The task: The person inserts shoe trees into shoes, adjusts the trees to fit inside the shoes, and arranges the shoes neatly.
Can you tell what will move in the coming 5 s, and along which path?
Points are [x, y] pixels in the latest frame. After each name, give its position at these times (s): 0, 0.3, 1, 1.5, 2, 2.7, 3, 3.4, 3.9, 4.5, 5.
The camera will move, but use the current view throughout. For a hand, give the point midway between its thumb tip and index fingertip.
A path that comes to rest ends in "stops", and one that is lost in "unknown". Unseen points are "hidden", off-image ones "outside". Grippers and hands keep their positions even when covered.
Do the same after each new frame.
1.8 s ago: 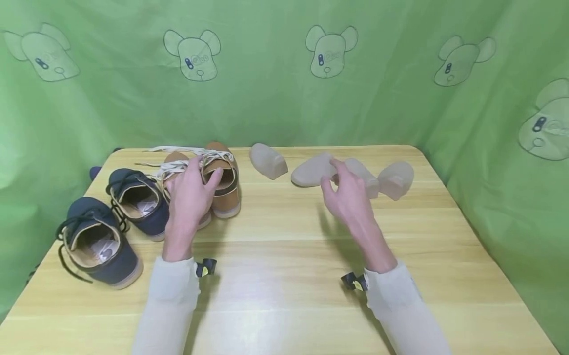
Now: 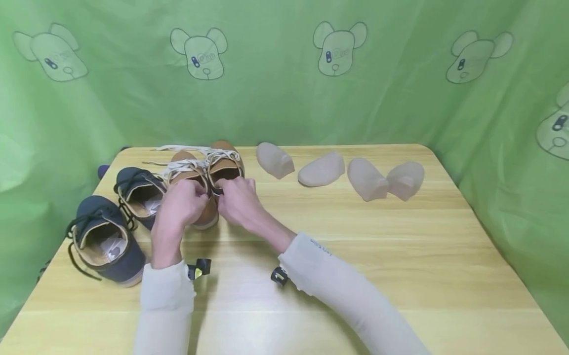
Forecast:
brown shoe with white laces: [192, 189] [193, 189] [193, 189] [195, 189] [204, 199] [220, 213] [223, 219] [223, 217] [223, 217] [234, 227] [272, 238]
left hand: [220, 200] [220, 201] [222, 202] [224, 203] [239, 214] [256, 231] [257, 213] [224, 179] [214, 178] [215, 184] [239, 211]
right hand: [234, 192] [234, 192] [235, 191] [236, 191] [245, 188] [254, 205] [253, 207] [254, 208] [255, 208] [272, 216] [315, 221]

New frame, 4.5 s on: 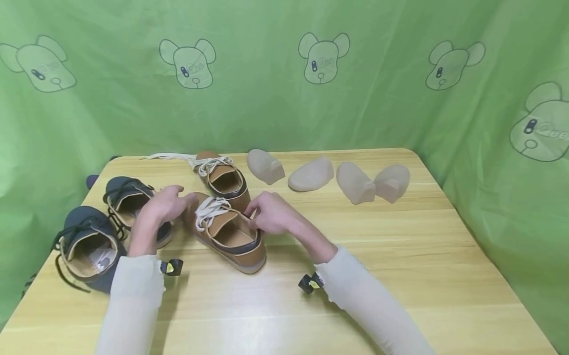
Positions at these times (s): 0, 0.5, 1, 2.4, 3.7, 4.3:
brown shoe with white laces: [225, 233] [262, 242] [305, 238] [281, 230] stops
left hand: [205, 190] [230, 217] [265, 222] [284, 214] stops
right hand: [262, 221] [305, 224] [346, 217] [309, 227] stops

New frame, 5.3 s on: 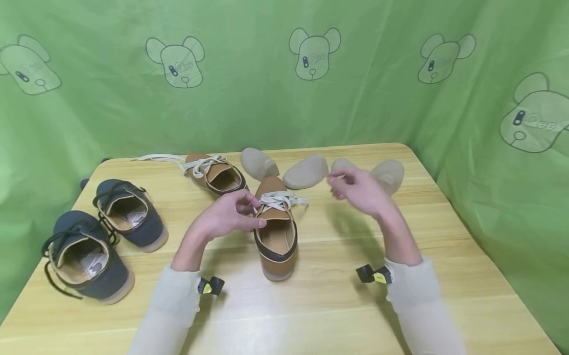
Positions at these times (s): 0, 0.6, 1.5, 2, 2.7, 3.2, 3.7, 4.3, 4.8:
right hand: [341, 179] [402, 157] [400, 170] [395, 176] stops

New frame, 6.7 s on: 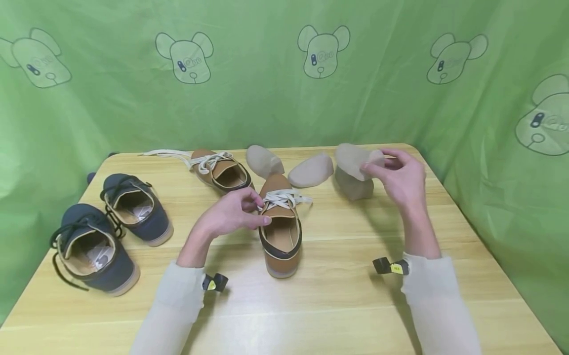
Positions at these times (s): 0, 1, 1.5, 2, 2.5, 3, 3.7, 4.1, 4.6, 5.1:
beige shoe tree: [358, 162] [317, 183] [309, 186] [301, 214] [304, 228] [299, 231] [293, 233] [288, 234] [284, 231] [282, 237]
right hand: [384, 157] [350, 178] [341, 186] [334, 201] [334, 216] [325, 221] [319, 223] [310, 225] [302, 226] [301, 232]

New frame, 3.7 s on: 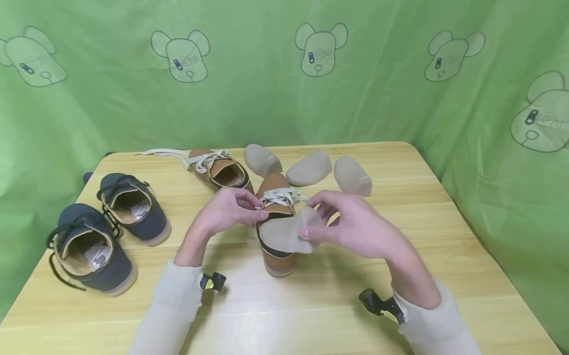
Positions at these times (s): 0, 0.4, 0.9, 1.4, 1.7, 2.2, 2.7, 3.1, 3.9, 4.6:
beige shoe tree: [291, 232] [286, 233] [282, 230] [280, 236] [279, 235] [277, 229] stops
right hand: [317, 221] [308, 223] [300, 224] [299, 230] [296, 228] [293, 223] [292, 220] stops

